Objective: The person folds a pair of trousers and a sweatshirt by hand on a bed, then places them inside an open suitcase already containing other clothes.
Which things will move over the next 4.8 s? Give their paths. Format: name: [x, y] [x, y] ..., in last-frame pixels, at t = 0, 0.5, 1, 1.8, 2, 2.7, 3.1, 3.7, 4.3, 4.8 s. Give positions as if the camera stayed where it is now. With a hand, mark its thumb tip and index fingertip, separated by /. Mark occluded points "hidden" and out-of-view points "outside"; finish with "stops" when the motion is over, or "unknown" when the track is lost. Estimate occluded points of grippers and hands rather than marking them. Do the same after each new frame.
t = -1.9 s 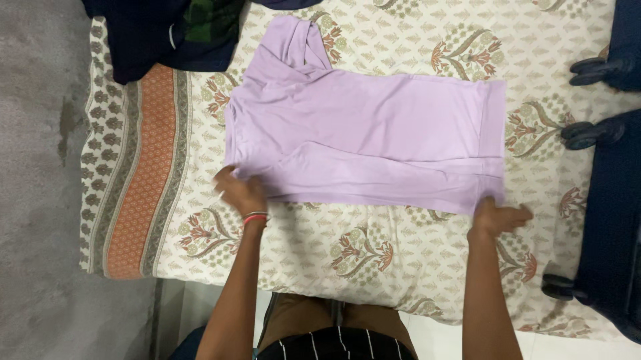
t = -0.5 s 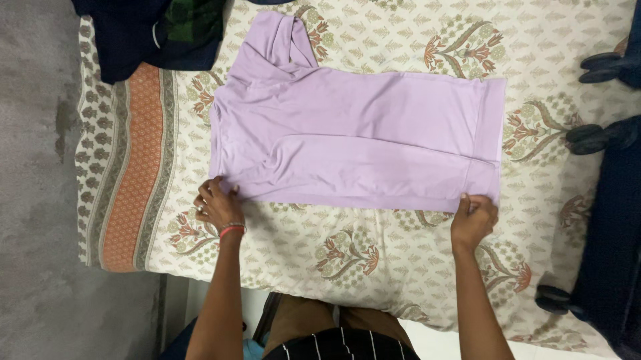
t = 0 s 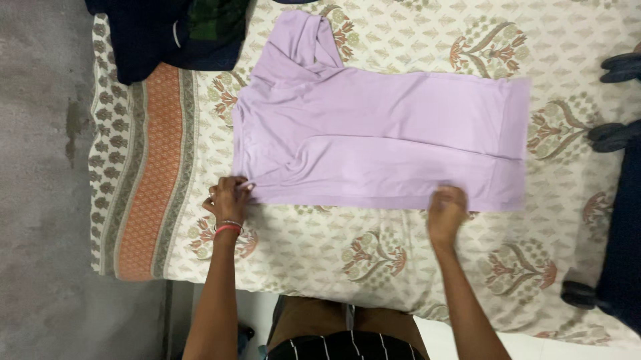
left hand: [248, 190]/[244, 183] [235, 193]/[232, 192] [229, 192]/[230, 190] [222, 203]/[219, 196] [228, 204]/[222, 187] [235, 204]/[240, 192] [323, 206]/[330, 180] [352, 174]/[340, 145] [342, 101]/[347, 61] [325, 73]/[328, 59]
right hand: [439, 190]/[440, 189] [309, 129]/[310, 129] [300, 125]/[310, 125] [309, 214]/[306, 203] [317, 220]/[313, 210] [365, 207]/[362, 202] [399, 202]/[409, 179] [460, 174]/[480, 150] [484, 111]/[493, 79] [500, 91]/[504, 83]

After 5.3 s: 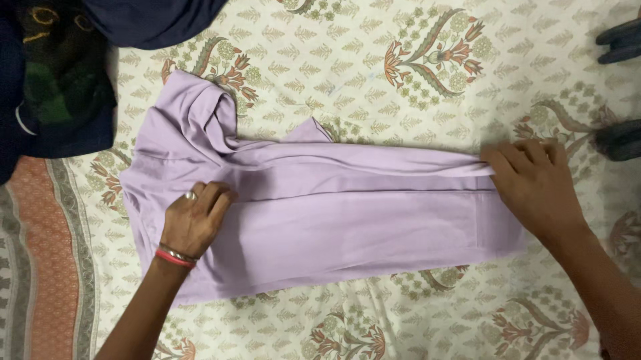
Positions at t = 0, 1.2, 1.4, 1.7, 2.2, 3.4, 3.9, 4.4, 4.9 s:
lilac sweatshirt: [325, 208] [328, 221] [329, 227] [324, 231] [315, 230] [278, 230] [289, 232] [309, 231] [311, 231]
left hand: [221, 200]/[227, 195] [210, 159]/[192, 139] [191, 155]/[180, 130] [92, 186]/[95, 172] [127, 254]/[127, 254] [114, 213]/[119, 190] [96, 187]/[105, 176] [122, 228]/[133, 217] [123, 240]/[133, 224]
right hand: [502, 170]/[492, 157] [419, 211]/[401, 195] [334, 183]/[343, 157] [315, 139]/[321, 121] [308, 351]/outside [133, 227]/[139, 217] [150, 295]/[142, 277] [214, 345]/[210, 328] outside

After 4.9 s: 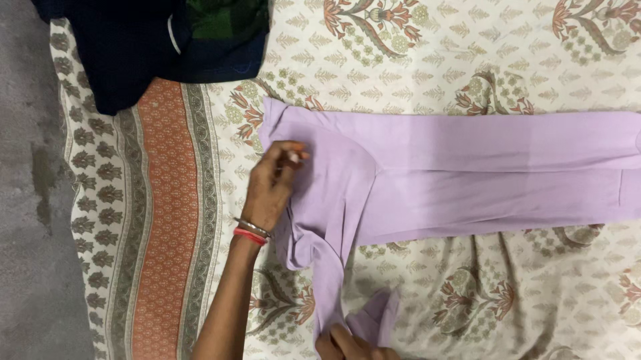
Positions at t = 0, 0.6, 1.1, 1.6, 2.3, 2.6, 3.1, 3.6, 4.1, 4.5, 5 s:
lilac sweatshirt: [453, 176] [461, 183] [464, 179] [469, 182] [468, 175] [467, 173] [461, 171] [473, 173] [483, 177] [489, 179] [477, 179]
left hand: [285, 163]/[297, 147] [320, 156]/[331, 172] [342, 198]/[333, 179] [316, 177]/[319, 174] [318, 136]/[311, 135] [305, 138]/[301, 131] [291, 125]/[292, 116] [381, 167]/[330, 142] [270, 107]/[261, 115] [266, 130]/[257, 123] [274, 157]/[251, 154]
right hand: [326, 341]/[326, 329] [492, 273]/[512, 263] [459, 250]/[471, 215] [536, 262]/[539, 242] [630, 188]/[632, 185] outside [627, 123]/outside [573, 152]/[604, 118] [583, 149]/[609, 121] [588, 150]/[614, 120] [580, 152]/[608, 123]

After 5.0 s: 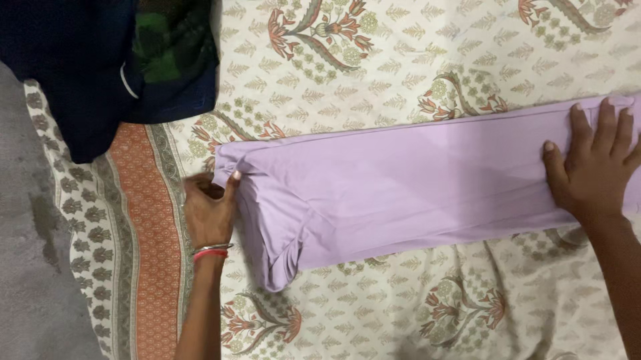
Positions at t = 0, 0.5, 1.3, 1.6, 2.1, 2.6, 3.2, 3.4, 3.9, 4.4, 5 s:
lilac sweatshirt: [441, 183] [439, 185] [438, 185] [443, 185] [444, 187] [444, 187] [453, 183] [465, 181] [554, 187] [483, 201] [403, 208]
left hand: [229, 179]/[206, 178] [220, 168]/[208, 171] [230, 170]/[231, 161] [230, 175]/[227, 145] [349, 187]/[313, 149] [567, 176]/[555, 128] [553, 184]/[541, 137] [587, 185]/[577, 134] outside [555, 216]/[558, 196] [384, 243]/[388, 230]
right hand: [550, 146]/[581, 110] [552, 144]/[586, 108] [556, 145]/[589, 107] [556, 143]/[589, 105] [561, 142]/[593, 101] [590, 145]/[636, 105] [634, 163]/[627, 157] outside outside [569, 238]/[579, 200] [406, 297]/[395, 245]

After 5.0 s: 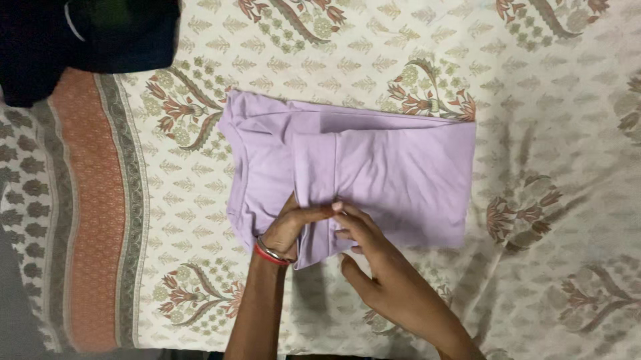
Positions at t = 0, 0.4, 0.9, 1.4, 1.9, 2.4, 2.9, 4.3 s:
lilac sweatshirt: [351, 175] [335, 172] [323, 170] [317, 167] [317, 167] [319, 165] [324, 172] [380, 188]
left hand: [330, 210]/[337, 198] [267, 177]/[274, 163] [251, 168]/[246, 145] [318, 175]/[302, 129] [315, 174]/[298, 129] [327, 172]/[317, 124] [362, 171]/[351, 127] [342, 210]/[338, 178]
right hand: [340, 263]/[335, 210] [319, 229]/[311, 197] [370, 174]/[397, 141] [354, 172]/[372, 137] [401, 172]/[434, 159] [407, 170]/[430, 169] [398, 189]/[394, 173] [380, 177]/[393, 139]

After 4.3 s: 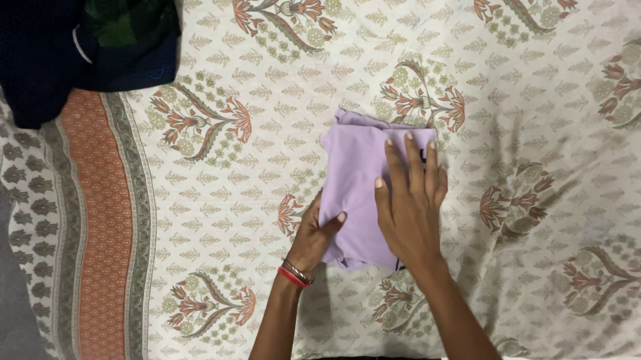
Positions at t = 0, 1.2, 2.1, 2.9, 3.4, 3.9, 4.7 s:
lilac sweatshirt: [381, 193] [371, 193] [502, 313] outside hidden hidden hidden
left hand: [345, 216]/[341, 186] [358, 225]/[344, 225] [405, 244]/[391, 250] outside unknown
right hand: [380, 183]/[390, 147] [349, 168]/[383, 114] outside/[566, 290] unknown

